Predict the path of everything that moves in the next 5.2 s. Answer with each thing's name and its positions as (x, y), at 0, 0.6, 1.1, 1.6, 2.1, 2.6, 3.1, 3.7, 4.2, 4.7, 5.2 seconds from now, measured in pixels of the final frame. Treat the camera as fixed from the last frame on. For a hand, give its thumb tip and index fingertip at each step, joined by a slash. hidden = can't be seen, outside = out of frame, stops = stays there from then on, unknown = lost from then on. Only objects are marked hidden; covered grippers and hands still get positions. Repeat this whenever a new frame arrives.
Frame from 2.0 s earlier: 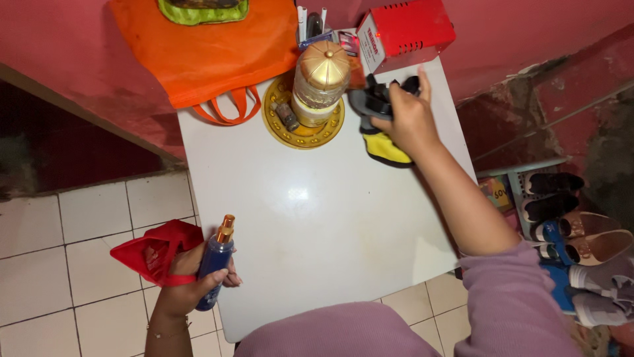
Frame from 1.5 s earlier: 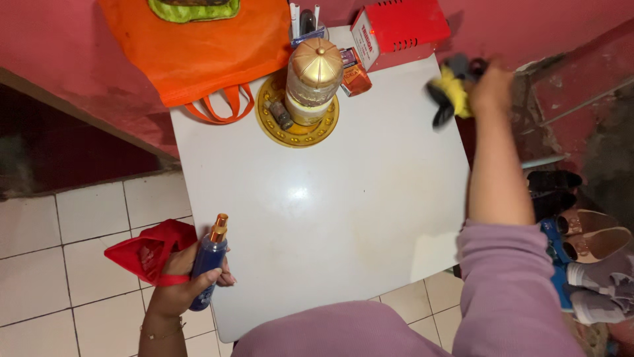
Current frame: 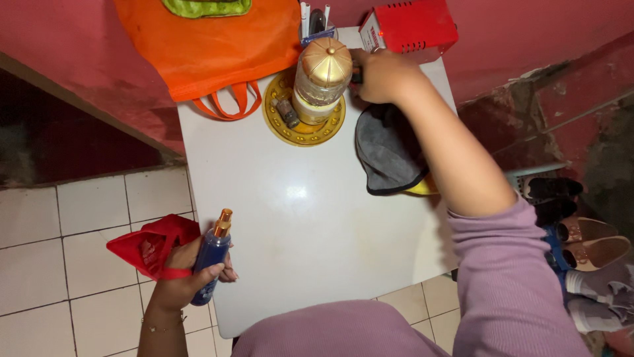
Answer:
small red fabric bag: (151, 245) (150, 242) (149, 246) (151, 247) (152, 245) (152, 246) (153, 242) (150, 246) (157, 240) (151, 252) (149, 260)
grey and yellow cloth: (388, 151) (388, 151) (388, 151) (388, 151) (388, 151) (388, 151) (388, 151) (388, 151) (391, 133) (503, 192) (381, 184)
black strap bundle: (357, 74) (354, 65) (375, 60) (343, 11) (347, 42) (349, 47) (348, 56) stops
small red-orange packet: (372, 101) (372, 101) (372, 101) (372, 101) (372, 101) (372, 101) (372, 91) (345, 29) (359, 44) stops
right hand: (358, 91)/(347, 50) (358, 88)/(351, 54) (356, 42)/(355, 27) outside (352, 70)/(341, 28) (352, 73)/(345, 32) (369, 110)/(384, 100) (352, 49)/(355, 45) (365, 180)/(364, 148) (492, 191)/(508, 179) (368, 137)/(365, 129)

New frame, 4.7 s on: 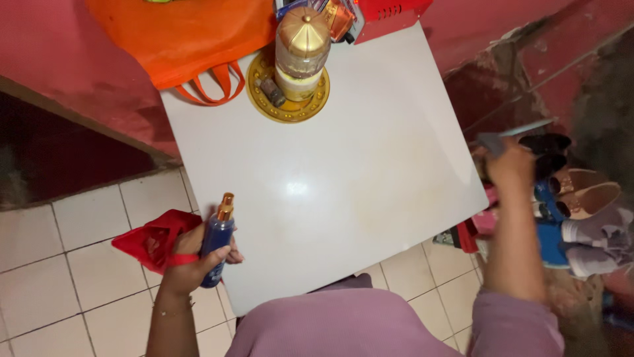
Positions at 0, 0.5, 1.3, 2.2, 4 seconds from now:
blue spray bottle with gold nozzle: (217, 242) (222, 239) (220, 243) (221, 240) (186, 251)
small red fabric bag: (156, 241) (155, 248) (152, 247) (153, 248) (128, 251)
grey and yellow cloth: (492, 145) (374, 146) (388, 124) (405, 117) outside
gold tray with dome-lidded jar: (295, 73) (295, 73) (348, 73) (379, 61) (379, 61)
left hand: (228, 246)/(231, 229) (233, 246)/(238, 228) (231, 249)/(235, 226) (232, 248)/(235, 227) (197, 262)/(198, 246)
right hand: (482, 147)/(496, 133) (354, 104)/(351, 98) (378, 86)/(375, 82) (434, 78)/(436, 85) outside

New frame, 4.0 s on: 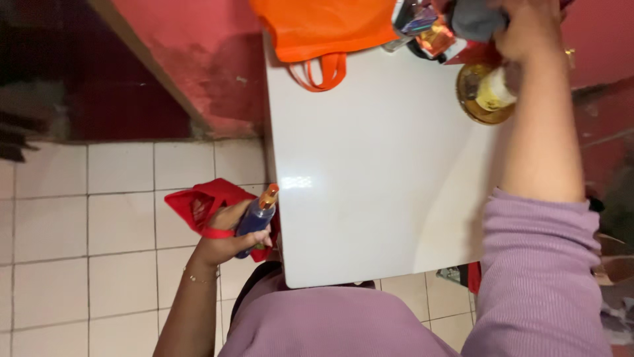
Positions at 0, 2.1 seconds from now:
small red fabric bag: (206, 206) (233, 221)
left hand: (264, 234)/(266, 219) (222, 183)/(233, 201)
right hand: (511, 18)/(515, 0) (500, 15)/(505, 17)

